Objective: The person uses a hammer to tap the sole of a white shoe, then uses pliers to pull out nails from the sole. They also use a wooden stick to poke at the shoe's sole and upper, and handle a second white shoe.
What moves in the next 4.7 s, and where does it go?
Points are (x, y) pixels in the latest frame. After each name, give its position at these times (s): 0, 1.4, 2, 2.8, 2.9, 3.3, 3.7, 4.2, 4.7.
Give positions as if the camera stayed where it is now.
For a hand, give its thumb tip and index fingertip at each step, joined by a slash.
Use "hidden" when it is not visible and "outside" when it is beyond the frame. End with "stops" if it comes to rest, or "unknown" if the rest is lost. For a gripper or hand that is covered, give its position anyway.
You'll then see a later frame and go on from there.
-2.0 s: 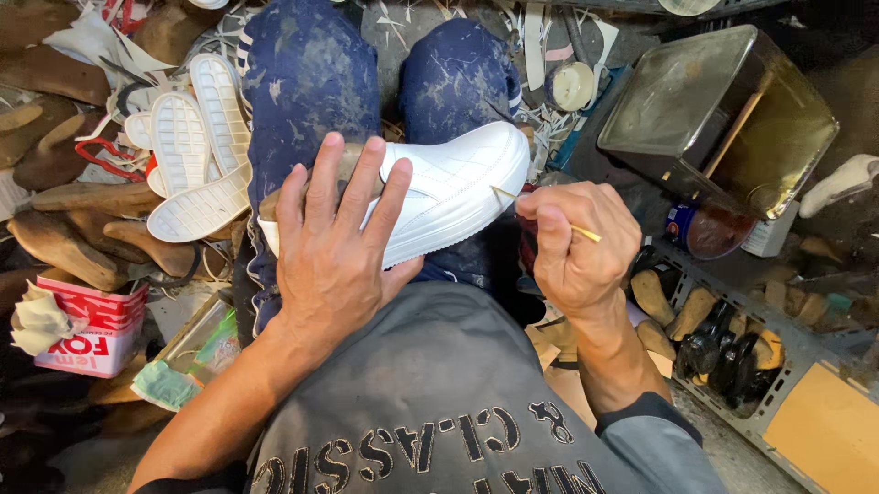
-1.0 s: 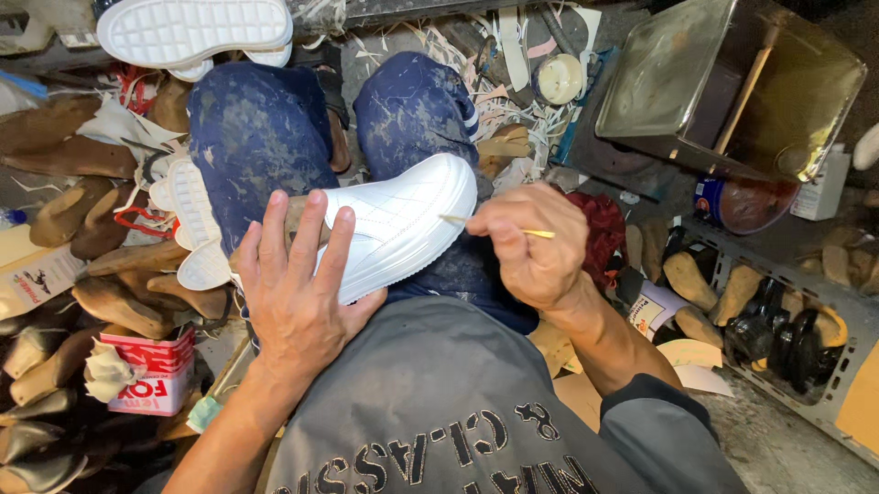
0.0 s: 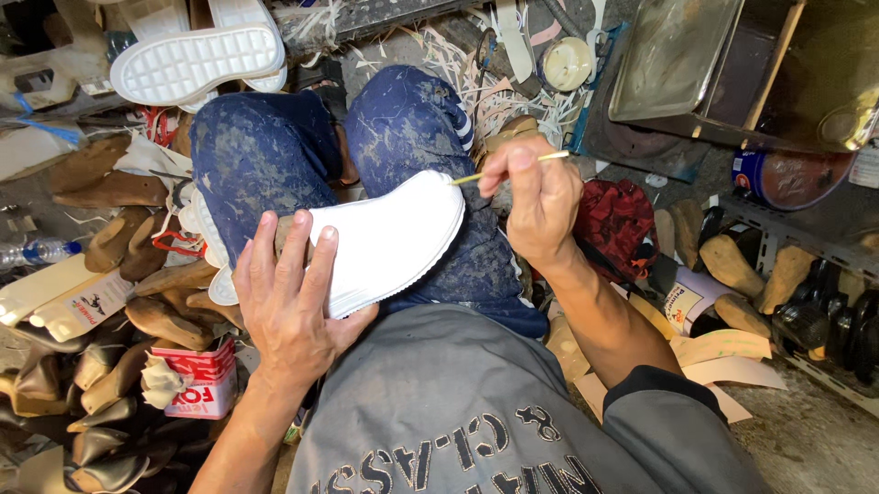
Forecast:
white slip-on shoe on wooden last: (364, 244) (341, 287) (309, 303) (320, 297) (318, 297) (329, 308) (189, 305) (176, 293) (239, 251)
white rubber sole: (389, 285) (305, 288) (280, 288) (361, 294) (361, 293) (369, 313) (370, 283) (380, 245) (380, 245)
thin wooden stick: (508, 167) (374, 476) (434, 423) hidden hidden hidden hidden hidden hidden
left hand: (372, 296)/(332, 245) (349, 344)/(288, 348) (348, 358)/(223, 353) (332, 332)/(293, 275) (324, 330)/(290, 279) (320, 328)/(315, 274) (187, 329)/(213, 274) (146, 345)/(212, 259) (117, 345)/(164, 245)
right hand: (524, 159)/(492, 177) outside/(358, 450) (421, 468)/(421, 403) outside outside (369, 260)/(361, 182) (433, 230)/(433, 144) (320, 392)/(291, 305) (336, 353)/(314, 261)

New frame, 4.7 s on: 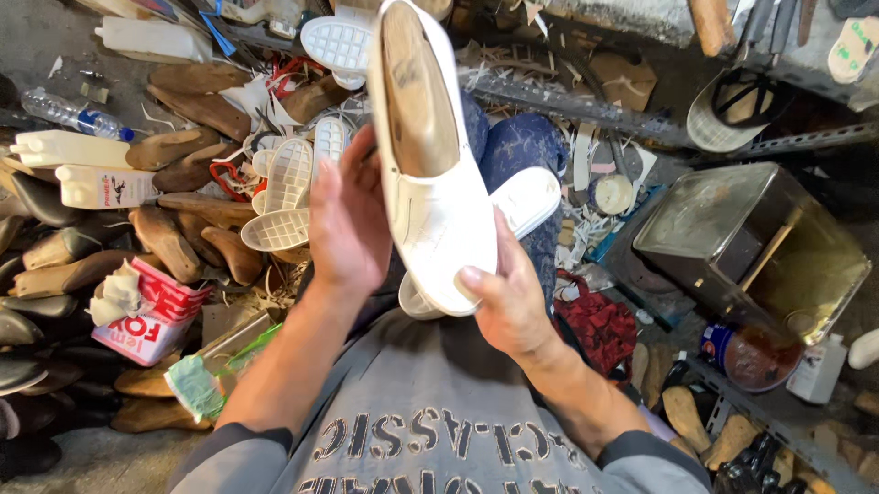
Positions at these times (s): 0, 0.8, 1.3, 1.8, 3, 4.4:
white slip-on shoe on wooden last: (433, 162) (382, 195) (370, 190) (358, 191) (476, 214) outside
white rubber sole: (511, 220) (511, 220) (511, 220) (511, 220) (511, 220) (397, 188)
left hand: (328, 175)/(385, 131) (305, 159)/(386, 137) (318, 165)/(364, 148) (294, 177)/(338, 151) (425, 297)/(409, 200) (412, 248)/(388, 178)
right hand: (462, 272)/(469, 200) (447, 268)/(441, 224) (458, 253)/(412, 239) (464, 242)/(416, 224) (512, 260)/(486, 234) outside

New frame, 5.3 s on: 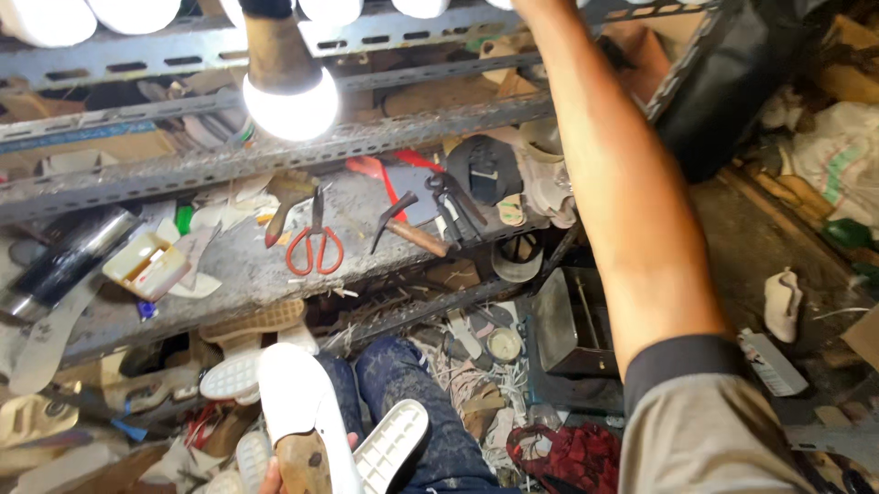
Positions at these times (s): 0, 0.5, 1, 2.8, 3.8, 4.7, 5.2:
white slip-on shoe on wooden last: (305, 423) (281, 464) (291, 402) hidden hidden hidden hidden
white rubber sole: (387, 447) (387, 447) (387, 447) outside outside stops
white slip-on shoe on wooden last: hidden (582, 178) (439, 183) (440, 192) stops
white rubber sole: hidden hidden hidden hidden (196, 465) (168, 394) (253, 446)
left hand: (271, 467)/(320, 438) (239, 493)/(297, 459) (273, 448)/(305, 403) outside (234, 394)/(216, 390) (174, 443)/(167, 427) (229, 456)/(248, 429)

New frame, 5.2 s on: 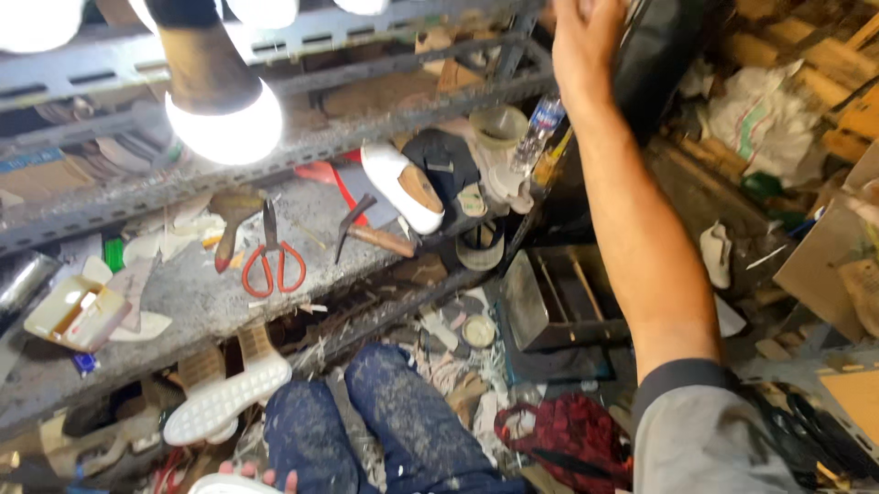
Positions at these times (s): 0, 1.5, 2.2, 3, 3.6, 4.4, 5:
white slip-on shoe on wooden last: (402, 187) (415, 398) (307, 424) (275, 398) (292, 401) (224, 421) (286, 422)
white rubber sole: (236, 486) (269, 491) stops
metal pincer pliers: hidden (397, 210) (397, 210) (394, 285) (383, 456) (356, 453) (285, 442)
left hand: outside/(226, 467) (255, 473)/(212, 463) (311, 423)/(303, 408) (278, 400)/(269, 385) (314, 415)/(282, 400) (202, 428)/(197, 409) (311, 445)/(265, 410)
right hand: outside/(574, 9) (423, 419)/(401, 457) (414, 212)/(413, 208) (430, 297)/(429, 294) (416, 464)/(408, 475) (410, 478)/(409, 473) (381, 431)/(355, 451)

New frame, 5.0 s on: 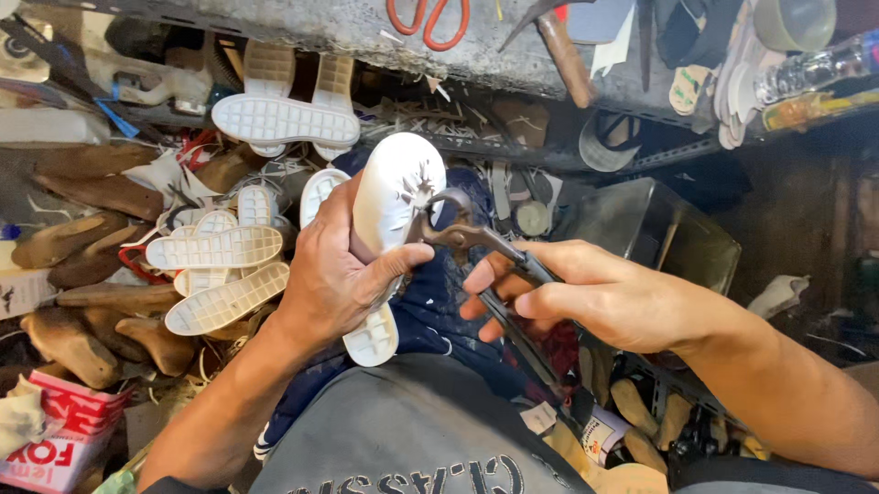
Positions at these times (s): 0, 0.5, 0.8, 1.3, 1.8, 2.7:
white slip-on shoe on wooden last: (398, 206) (403, 226) (408, 226) (412, 236) (402, 242) (408, 254)
metal pincer pliers: (497, 281) (508, 238) (646, 21) (632, 20) (632, 20) hidden
red-handled scissors: (427, 19) (427, 19) (427, 19) (427, 19) (508, 38) (583, 247)
left hand: (427, 256)/(380, 176) (411, 233)/(399, 179) (402, 234)/(407, 173) (449, 223)/(454, 188) (436, 282)/(438, 198) (447, 292)/(451, 201)
right hand: (521, 301)/(474, 296) (529, 285)/(520, 284) (624, 58)/(650, 42) outside outside/(538, 39) (527, 256)/(508, 238)

